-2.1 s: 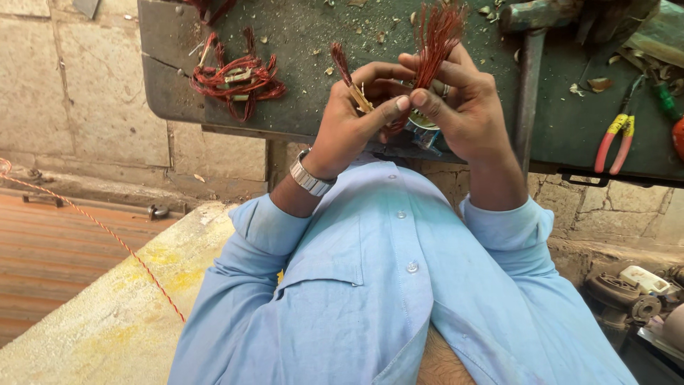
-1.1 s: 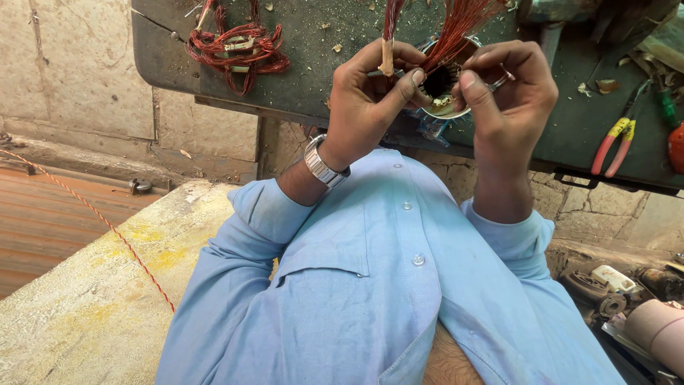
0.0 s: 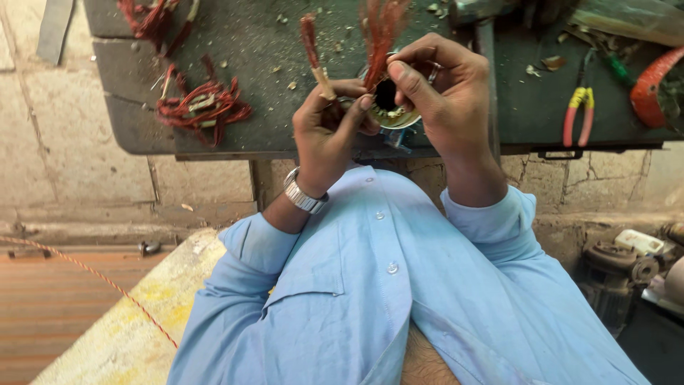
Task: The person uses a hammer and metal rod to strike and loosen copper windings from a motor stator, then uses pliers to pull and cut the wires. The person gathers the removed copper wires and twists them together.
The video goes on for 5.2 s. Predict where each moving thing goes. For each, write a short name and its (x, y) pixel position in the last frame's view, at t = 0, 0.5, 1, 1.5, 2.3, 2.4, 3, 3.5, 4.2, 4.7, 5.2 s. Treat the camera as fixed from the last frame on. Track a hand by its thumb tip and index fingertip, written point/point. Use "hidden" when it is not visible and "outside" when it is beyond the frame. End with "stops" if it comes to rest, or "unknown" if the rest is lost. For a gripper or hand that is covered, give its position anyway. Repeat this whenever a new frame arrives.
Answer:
bundle of copper windings with paper sleeve: (369, 73) (366, 66) (408, 77) (424, 79) (415, 83) (410, 78) (438, 92) (453, 101) (409, 55) (418, 48) (461, 49)
single thin copper wire strand: (383, 80) (411, 84) hidden hidden hidden hidden hidden hidden (444, 80) (450, 72) (514, 73)
pliers with red and yellow handles: (581, 98) (581, 98) (581, 98) (581, 98) (581, 98) (581, 98) (581, 98) (581, 98) (532, 102) (544, 129) (456, 132)
left hand: (365, 100)/(360, 90) (377, 100)/(375, 94) (402, 111)/(405, 100) (409, 117)/(413, 106) (408, 116)/(408, 110) (405, 116)/(404, 109) (414, 126)/(421, 116) (411, 133)/(432, 122) (410, 91)/(410, 85) (418, 79)/(418, 76) (466, 80)/(466, 75)
right hand: (394, 65)/(392, 64) (447, 70)/(441, 71) (433, 118)/(431, 104) (424, 121)/(431, 111) (486, 104)/(492, 108) (521, 103)/(527, 106) (434, 127)/(442, 121) (437, 132)/(456, 127) (524, 122)/(548, 113) (538, 144)/(524, 126) (446, 143)/(434, 121)

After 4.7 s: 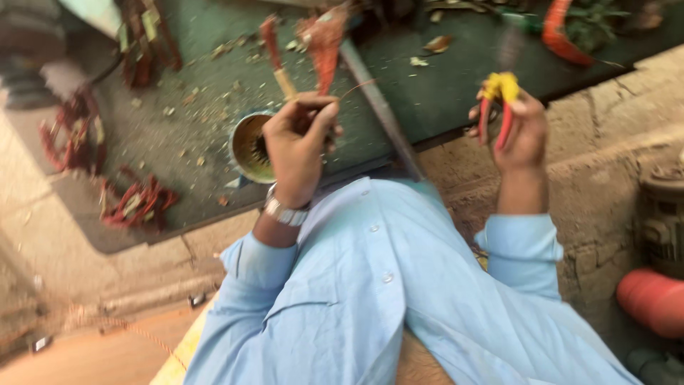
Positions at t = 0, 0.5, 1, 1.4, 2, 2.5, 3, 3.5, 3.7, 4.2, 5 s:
bundle of copper windings with paper sleeve: (318, 80) (350, 66) (360, 71) (368, 71) (370, 62) (374, 63) (379, 63) (379, 66) (373, 62) (372, 68) (259, 72)
single thin copper wire strand: (358, 87) (414, 64) (421, 73) (423, 76) (418, 84) (419, 85) (418, 89) (416, 89) (413, 90) (407, 93) (441, 84)
pliers with red and yellow handles: (500, 88) (397, 132) (395, 122) (400, 118) (399, 115) (401, 115) (405, 117) (405, 120) (400, 119) (402, 121) (437, 111)
left hand: (331, 106)/(331, 102) (372, 90)/(371, 85) (377, 92)/(378, 88) (380, 91)/(379, 85) (375, 89)/(377, 83) (377, 88)/(375, 82) (378, 89)/(371, 89) (379, 93)/(374, 90) (375, 90)/(371, 89) (377, 97)/(371, 96) (291, 74)/(295, 67)
right hand: (500, 106)/(482, 91) (395, 145)/(379, 127) (389, 130)/(380, 113) (389, 125)/(385, 123) (387, 124)/(381, 101) (387, 121)/(386, 113) (391, 123)/(391, 117) (384, 123)/(393, 119) (381, 134)/(388, 120) (391, 124)/(398, 113) (418, 125)/(430, 115)

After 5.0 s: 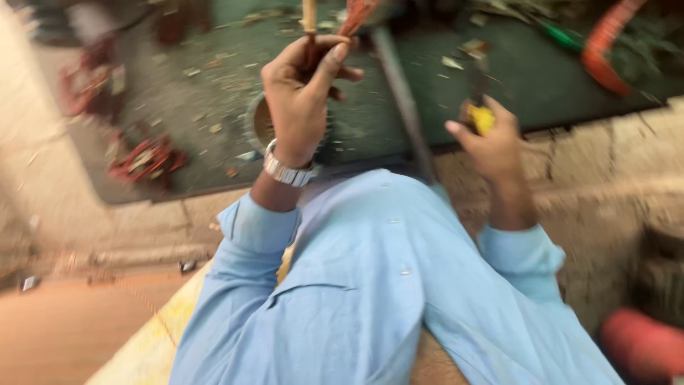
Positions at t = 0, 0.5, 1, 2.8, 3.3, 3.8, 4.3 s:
bundle of copper windings with paper sleeve: (333, 32) (170, 32) hidden hidden outside stops
single thin copper wire strand: (485, 87) (504, 85) (501, 121) (482, 117) (459, 118) (431, 118) (399, 118)
pliers with red and yellow handles: (479, 112) (487, 113) (482, 143) (477, 146) (437, 152) (426, 156) (501, 53)
left hand: (342, 48)/(348, 41) (174, 6)/(171, 4) outside unknown
right hand: (452, 125)/(466, 117) (454, 128)/(467, 123) (461, 149)/(473, 143) (464, 154)/(476, 135) (435, 155)/(433, 134) (432, 163)/(429, 145) (462, 101)/(480, 64)

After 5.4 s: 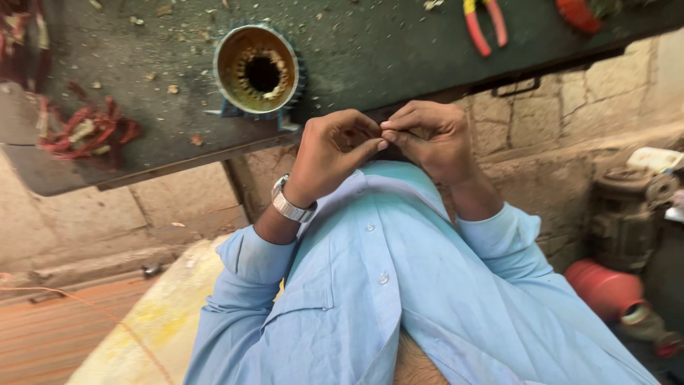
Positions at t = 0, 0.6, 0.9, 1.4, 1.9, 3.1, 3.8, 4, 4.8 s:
single thin copper wire strand: (384, 133) hidden hidden hidden (331, 124) (328, 129) (331, 131) (334, 130) (344, 128)
left hand: (382, 141)/(378, 134) (346, 144)/(344, 142) (332, 141)/(331, 139) (329, 135)/(326, 134) (318, 126)/(315, 125) (323, 133)/(324, 131) (327, 138)/(327, 134) (328, 136)/(329, 133) (336, 132)/(337, 132)
right hand: (391, 133)/(392, 127) (379, 80)/(377, 71) (378, 62)/(373, 38) (383, 59)/(383, 46) (345, 119)/(349, 111) (335, 123)/(332, 112) (335, 123)/(335, 112) (340, 123)/(341, 108) (355, 127)/(360, 107)

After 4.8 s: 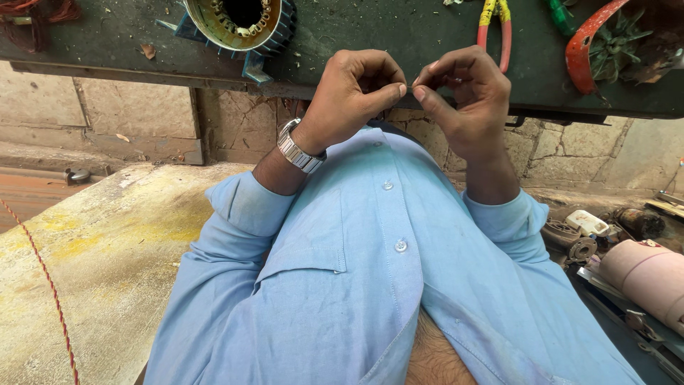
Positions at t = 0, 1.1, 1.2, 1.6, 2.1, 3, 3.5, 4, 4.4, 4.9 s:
single thin copper wire strand: (409, 88) (412, 88) (412, 86) (420, 77) (426, 80) (425, 77) (406, 75) (405, 70) stops
left hand: (401, 89)/(399, 91) (402, 77)/(393, 45) (391, 62)/(378, 40) (386, 58)/(393, 63) (399, 88)/(395, 90) (424, 78)/(426, 71) (412, 79)/(408, 74) (413, 79)/(410, 77) stops
right hand: (419, 91)/(436, 72) (431, 89)/(446, 79) (438, 87)/(457, 77) (446, 78)/(470, 71) (455, 73)/(482, 71) (433, 77)/(457, 80) (426, 78)/(441, 71) (432, 75)/(447, 67) (437, 74)/(450, 74) (446, 69)/(456, 56)

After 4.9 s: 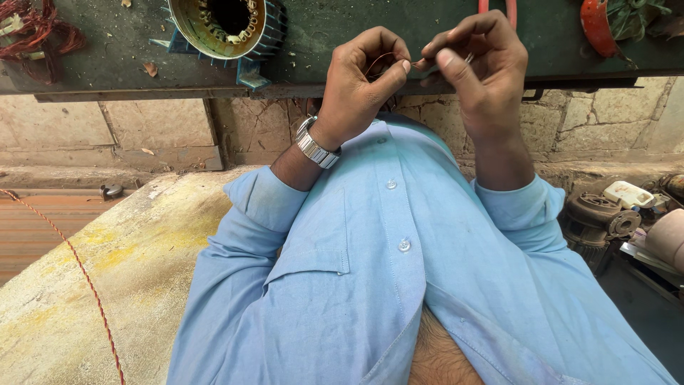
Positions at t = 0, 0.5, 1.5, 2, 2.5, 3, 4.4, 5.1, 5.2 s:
single thin copper wire strand: (398, 57) (416, 72) (405, 107) (417, 86) (412, 81) (418, 97) (414, 95) (421, 107) (421, 109)
left hand: (407, 64)/(404, 63) (411, 70)/(408, 54) (364, 50)/(374, 51) (411, 91)/(415, 84) (402, 84)/(400, 84) (409, 95)/(405, 89) (409, 94)/(408, 90) (418, 114)/(420, 101) (420, 119)/(423, 106)
right hand: (440, 55)/(449, 41) (427, 65)/(450, 53) (435, 85)/(462, 76) (425, 83)/(451, 76) (430, 79)/(442, 61) (422, 96)/(441, 85) (418, 104)/(439, 92) (423, 106)/(437, 91) (423, 106)/(435, 93)

